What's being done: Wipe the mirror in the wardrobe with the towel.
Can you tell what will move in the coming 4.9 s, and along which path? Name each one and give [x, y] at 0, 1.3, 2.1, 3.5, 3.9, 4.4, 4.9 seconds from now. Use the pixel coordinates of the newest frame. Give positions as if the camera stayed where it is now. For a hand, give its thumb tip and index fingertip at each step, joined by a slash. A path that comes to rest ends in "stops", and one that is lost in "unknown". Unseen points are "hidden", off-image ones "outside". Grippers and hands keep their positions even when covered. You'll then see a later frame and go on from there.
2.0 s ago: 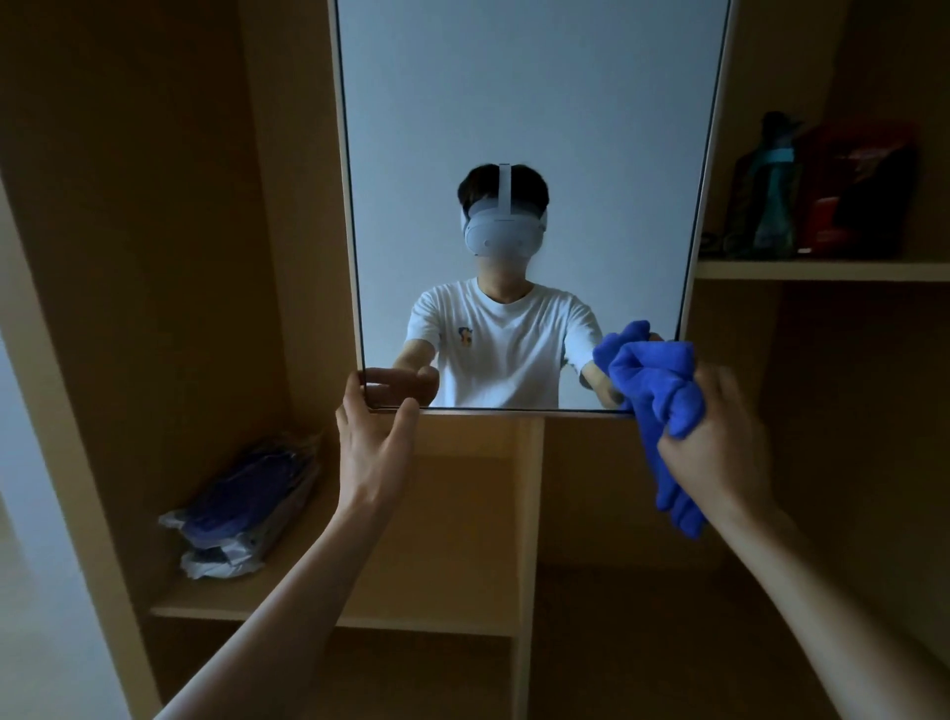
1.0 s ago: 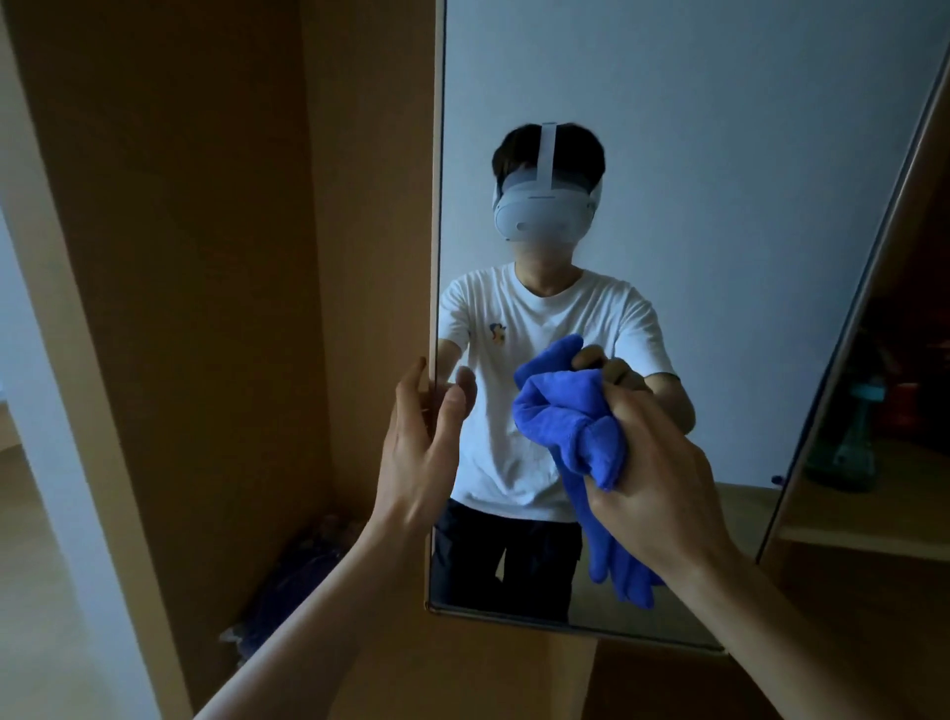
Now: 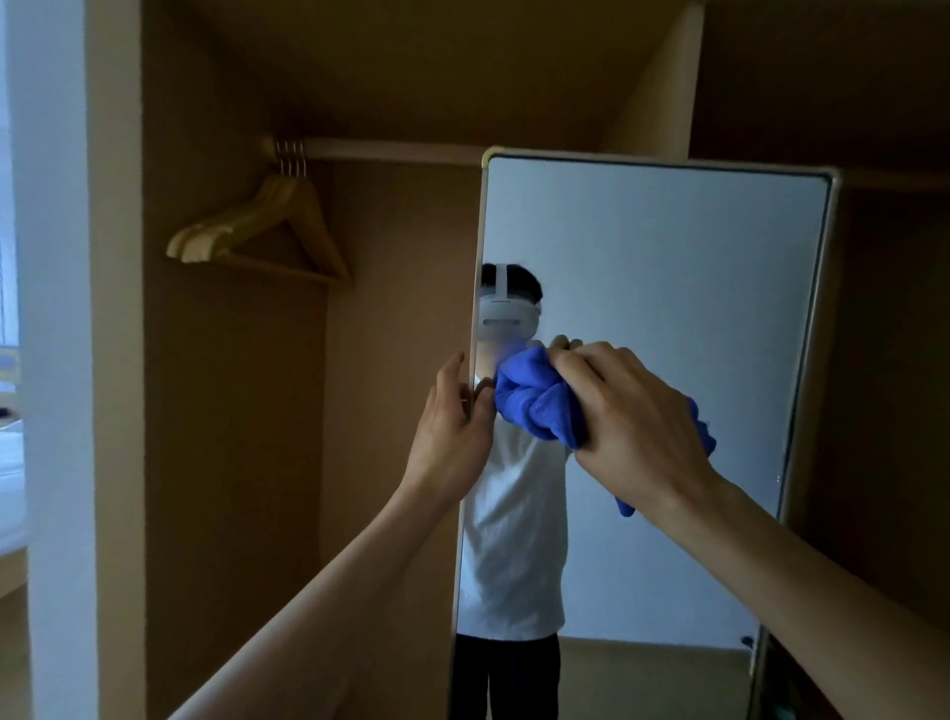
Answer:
blue towel: [572, 404] [564, 219] [553, 392] [522, 686] outside outside outside
left hand: [489, 383]/[465, 342] [507, 286]/[472, 237] [460, 373]/[487, 377] [437, 657]/[454, 648] outside outside outside
right hand: [581, 408]/[556, 358] [532, 233]/[517, 170] [522, 395]/[509, 347] [488, 693]/[473, 643] outside outside outside

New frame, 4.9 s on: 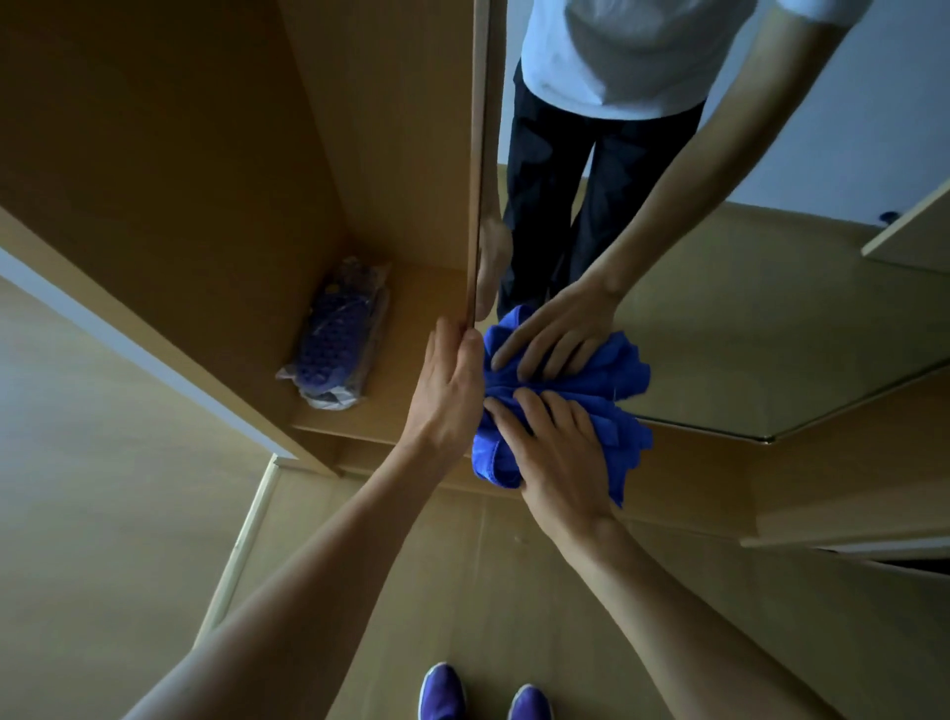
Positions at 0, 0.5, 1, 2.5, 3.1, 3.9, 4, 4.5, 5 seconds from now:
blue towel: [561, 441] [691, 353] hidden hidden hidden hidden hidden hidden [895, 249]
left hand: [469, 325]/[493, 320] [517, 233]/[482, 114] unknown
right hand: [522, 448]/[502, 399] [604, 359]/[592, 271] unknown

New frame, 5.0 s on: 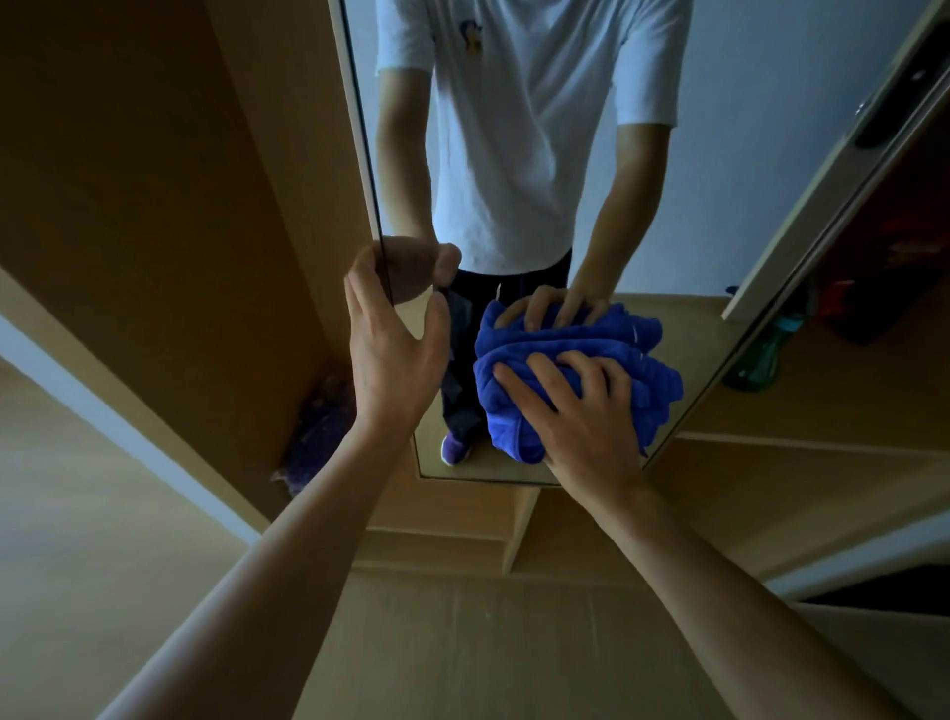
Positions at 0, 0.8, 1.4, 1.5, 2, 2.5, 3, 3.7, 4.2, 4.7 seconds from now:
blue towel: [572, 398] [543, 511] [563, 502] [567, 493] [660, 412] [924, 121] hidden hidden hidden hidden
left hand: [432, 295]/[383, 250] [447, 460]/[415, 425] [449, 494]/[415, 457] [469, 504]/[446, 455] [612, 456]/[584, 335] [748, 171]/[803, 32] unknown
right hand: [530, 407]/[514, 361] [521, 518]/[500, 484] [544, 506]/[519, 464] [550, 503]/[528, 453] [629, 439]/[619, 350] [909, 161]/outside unknown

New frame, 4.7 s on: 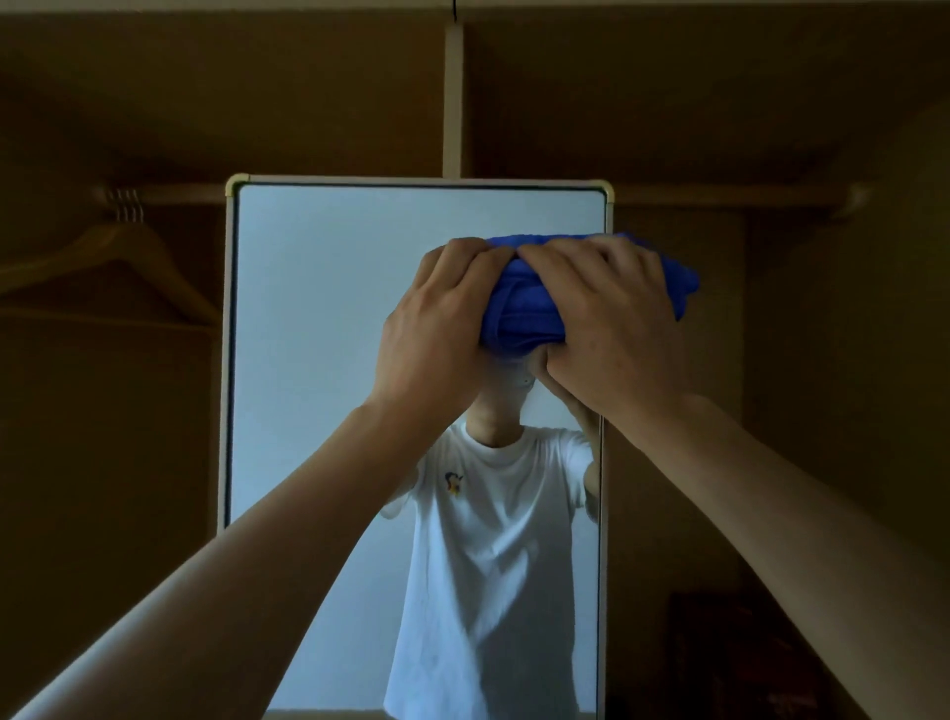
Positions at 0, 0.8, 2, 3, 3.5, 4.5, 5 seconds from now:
blue towel: [567, 292] [544, 564] outside outside outside [388, 535] [408, 307]
left hand: [492, 340]/[503, 266] [473, 594]/[473, 529] outside outside outside [309, 549]/[345, 477] [356, 315]/[359, 210]
right hand: [554, 334]/[537, 256] [537, 579]/[515, 517] outside outside outside [392, 576]/[387, 472] [406, 329]/[394, 235]

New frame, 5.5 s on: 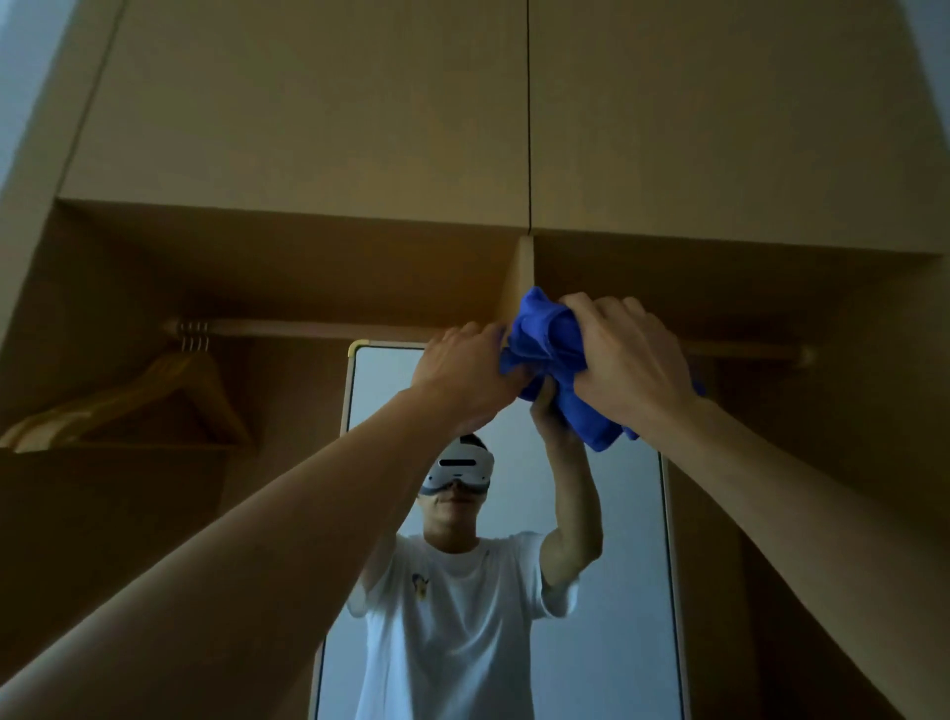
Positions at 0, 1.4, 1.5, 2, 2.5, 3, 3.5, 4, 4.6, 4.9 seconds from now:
blue towel: [576, 362] [592, 346] [570, 342] [648, 353] [542, 349] [536, 351] [440, 340] [441, 343] [391, 338] [373, 346]
left hand: [533, 362]/[509, 348] [541, 355]/[516, 335] [533, 352]/[516, 337] [440, 334]/[433, 312] [420, 348]/[409, 310] [396, 346]/[384, 302] [384, 355]/[360, 310] [348, 366]/[363, 347] [343, 452]/[342, 426] [330, 508]/[341, 483]
right hand: [574, 363]/[568, 306] [566, 328]/[577, 297] [541, 324]/[557, 295] [628, 329]/[638, 298] [506, 331]/[518, 299] [514, 326]/[522, 300] [405, 314]/[420, 289] [428, 315]/[434, 293] [378, 317]/[375, 292] [363, 336]/[321, 283]

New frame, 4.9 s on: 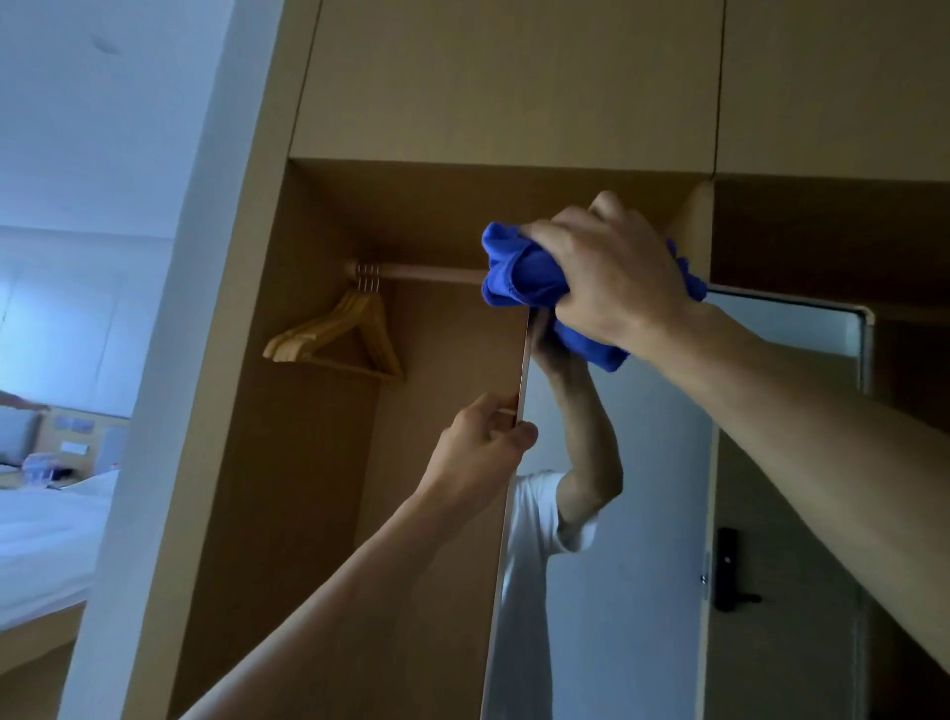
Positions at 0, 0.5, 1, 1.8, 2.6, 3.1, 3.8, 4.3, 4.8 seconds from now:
blue towel: [572, 290] [554, 430] [565, 365] [550, 571] outside outside outside outside outside
left hand: [534, 426]/[533, 408] [519, 499]/[516, 497] [450, 473]/[509, 495] [439, 476]/[501, 519] [443, 539]/[499, 589] [428, 589]/[496, 649] outside outside outside
right hand: [564, 280]/[530, 230] [540, 454]/[506, 410] [537, 402]/[513, 354] [522, 579]/[496, 554] outside outside outside outside outside

